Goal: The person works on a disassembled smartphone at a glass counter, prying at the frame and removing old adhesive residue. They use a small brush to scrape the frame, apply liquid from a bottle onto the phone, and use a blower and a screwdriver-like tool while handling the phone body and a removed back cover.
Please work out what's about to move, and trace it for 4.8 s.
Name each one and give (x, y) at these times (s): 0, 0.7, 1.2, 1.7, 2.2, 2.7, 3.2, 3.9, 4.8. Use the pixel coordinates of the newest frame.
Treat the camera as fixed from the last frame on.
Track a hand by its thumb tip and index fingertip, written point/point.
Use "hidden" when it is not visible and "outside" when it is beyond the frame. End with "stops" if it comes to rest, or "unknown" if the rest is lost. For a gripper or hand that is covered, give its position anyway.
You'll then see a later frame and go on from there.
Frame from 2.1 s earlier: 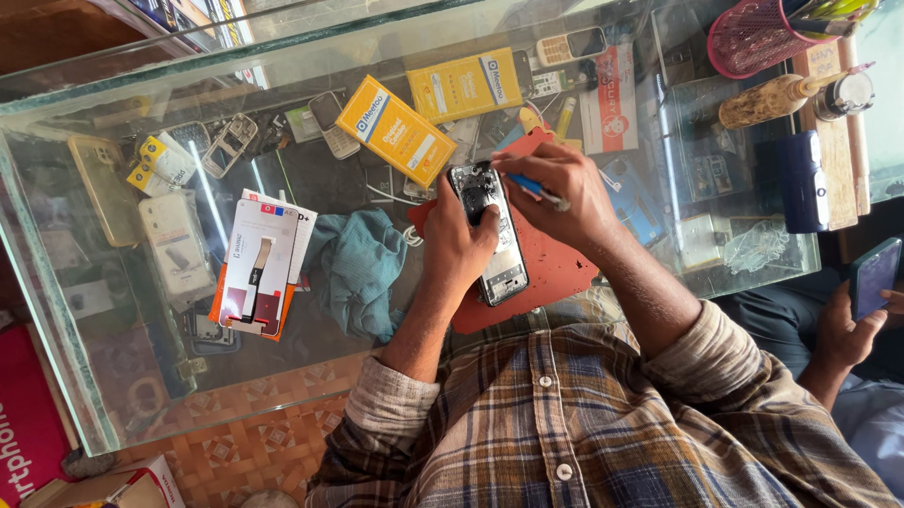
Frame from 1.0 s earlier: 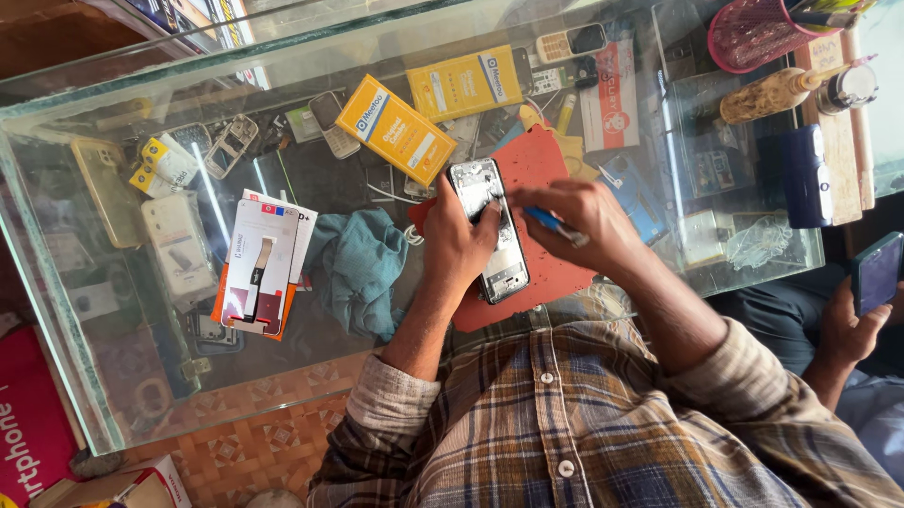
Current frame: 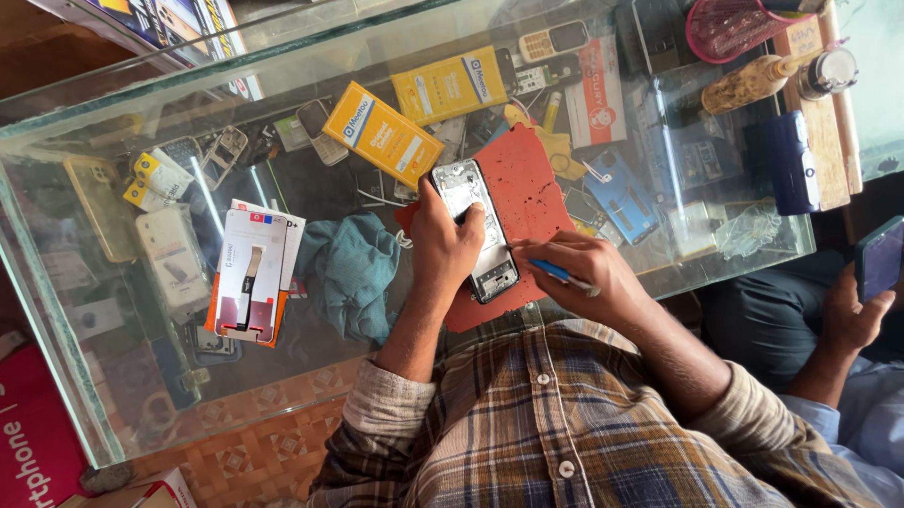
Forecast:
disassembled smartphone frame: (476, 231) (474, 232) (474, 232) (472, 234) (451, 209) (436, 221) (445, 234) (449, 240) (451, 240)
blue-handled scraper tool: (557, 272) (552, 273) (547, 272) (611, 257) (664, 178) stops
brown squeeze bottle with nozzle: (749, 85) (749, 85) (749, 85) (749, 85) (749, 85) (745, 78) (670, 169) (586, 249) (585, 297)
left hand: (475, 204)/(452, 180) (475, 204)/(447, 178) (475, 204)/(449, 182) (474, 206)/(449, 179) (443, 201)/(424, 185) (425, 211)/(395, 198) (454, 242)/(405, 221) (461, 245)/(419, 222) (461, 242)/(420, 220)
right hand: (538, 276)/(521, 252) (533, 278)/(515, 255) (525, 274)/(510, 258) (588, 254)/(574, 240) (696, 174)/(678, 152) (725, 103)/(772, 66) (651, 181)/(671, 152) (571, 260)/(581, 221) (579, 309)/(579, 270)

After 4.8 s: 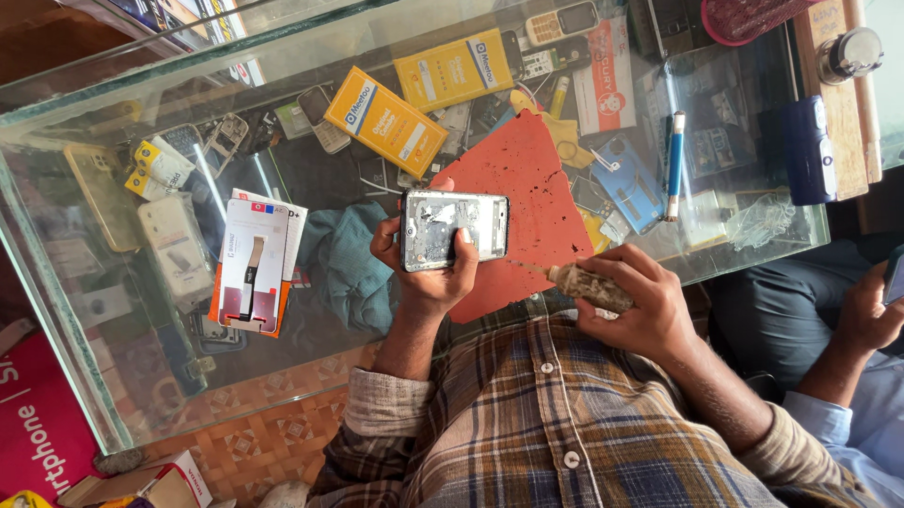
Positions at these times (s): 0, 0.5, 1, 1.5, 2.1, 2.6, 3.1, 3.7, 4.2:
blue-handled scraper tool: (675, 165) (675, 165) (675, 165) (673, 155) (554, 224) (540, 227) (538, 232) (531, 219) (536, 222)
brown squeeze bottle with nozzle: (592, 288) (739, 127) (729, 120) stops
left hand: (465, 232)/(423, 209) (474, 237)/(412, 184) (464, 228)/(409, 177) (458, 226)/(402, 179) (465, 230)/(409, 196) (469, 233)/(422, 197) (469, 228)/(423, 190) (462, 225)/(413, 183) (463, 228)/(421, 188)
right hand: (585, 300)/(585, 260) (723, 129)/(783, 98) (708, 150)/(741, 150) (666, 166)/(680, 167) (556, 238)/(542, 204) (537, 246)/(515, 206) (539, 252)/(514, 208) (538, 236)/(505, 200) (538, 240)/(511, 197)

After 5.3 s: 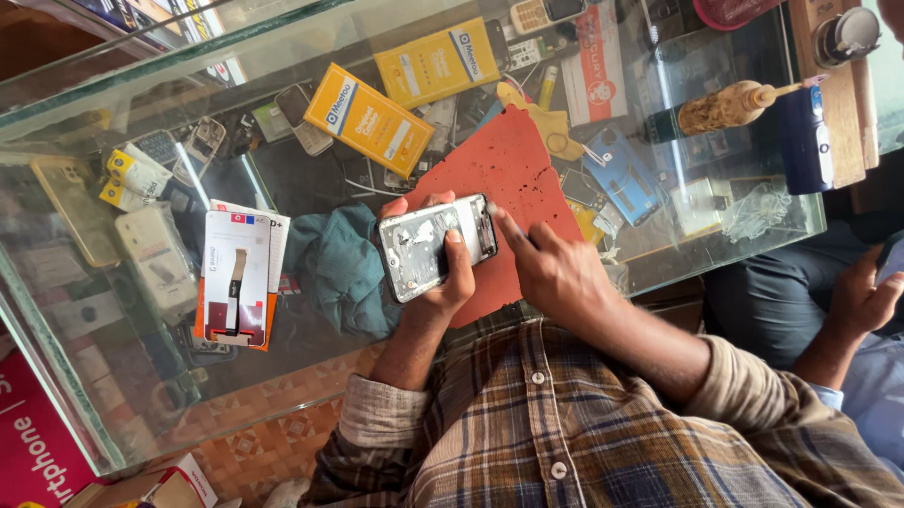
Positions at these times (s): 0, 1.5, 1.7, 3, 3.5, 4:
disassembled smartphone frame: (439, 246) (417, 220) (449, 236) (418, 263) stops
blue-handled scraper tool: (524, 234) (530, 207) (533, 200) (488, 249) (491, 241) (491, 228)
left hand: (454, 235)/(413, 200) (428, 214)/(391, 163) (453, 211)/(438, 162) (358, 236)/(393, 215) (389, 186)/(391, 205) (386, 190)/(386, 209)
right hand: (528, 258)/(502, 209) (535, 224)/(507, 192) (546, 216)/(510, 182) (469, 306)/(478, 248) (483, 262)/(477, 257) (496, 253)/(494, 263)

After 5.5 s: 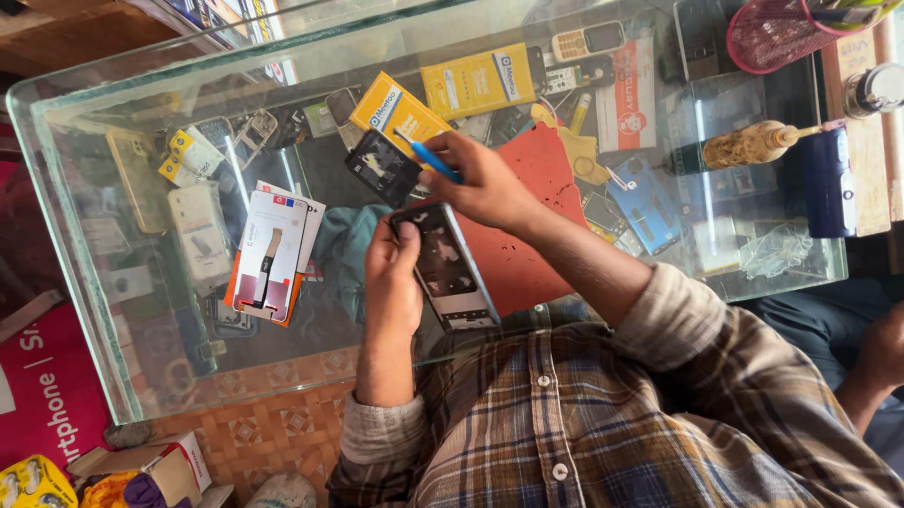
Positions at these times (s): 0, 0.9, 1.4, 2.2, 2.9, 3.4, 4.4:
disassembled smartphone frame: (445, 267) (486, 245) (489, 246) (488, 245) (485, 241) (489, 242) (494, 246)
blue-handled scraper tool: (434, 161) (528, 195) (544, 225) (528, 195) (542, 190) (534, 196) hidden
left hand: (408, 222)/(416, 214) (478, 191)/(472, 185) (481, 194)/(475, 190) (480, 194)/(470, 196) (475, 189)/(464, 194) (480, 190)/(468, 192) (488, 194)/(475, 201)
right hand: (423, 180)/(423, 156) (527, 206)/(512, 180) (539, 239)/(517, 206) (523, 216)/(511, 181) (529, 203)/(506, 176) (529, 213)/(509, 182) (537, 235)/(519, 204)

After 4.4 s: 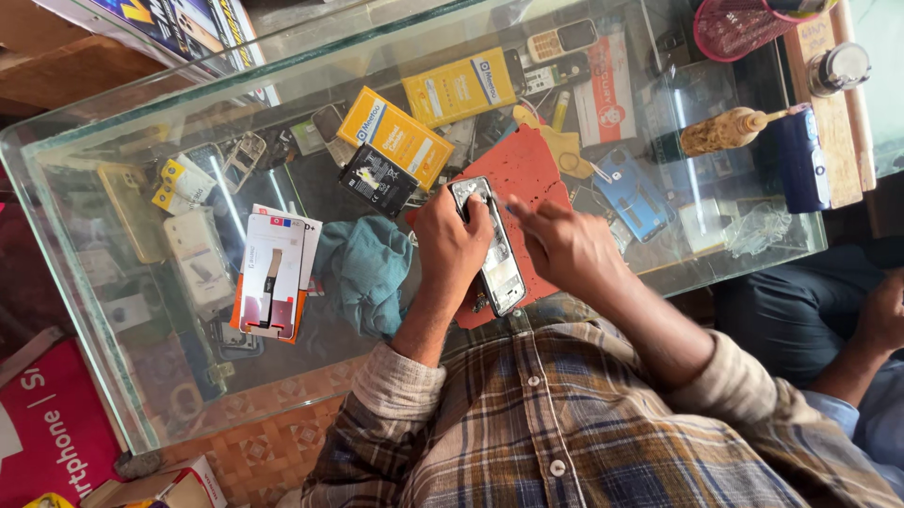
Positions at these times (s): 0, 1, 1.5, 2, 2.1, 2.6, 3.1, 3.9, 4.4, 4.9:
right hand: (528, 231)/(509, 203) (599, 187)/(614, 183) (586, 189)/(603, 185) (593, 196)/(607, 196) (589, 198)/(605, 197) (590, 200)/(600, 195) (623, 307)/(614, 258) (596, 244)/(597, 236) (511, 189)/(513, 178) (498, 188)/(505, 181)

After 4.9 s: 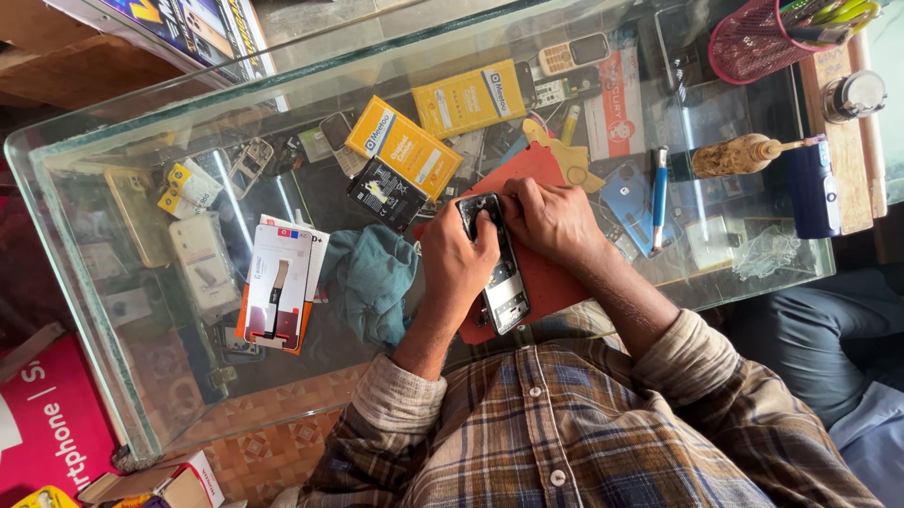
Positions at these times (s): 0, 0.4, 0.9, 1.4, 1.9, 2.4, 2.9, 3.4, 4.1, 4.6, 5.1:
right hand: (505, 200)/(513, 193) (502, 205)/(508, 195) (504, 205)/(509, 194) (512, 228)/(526, 221) (545, 312)/(553, 300) (506, 203)/(511, 192) (507, 205)/(510, 196) (507, 199)/(517, 196) (547, 315)/(554, 309) (508, 201)/(515, 195) (506, 206)/(511, 197)

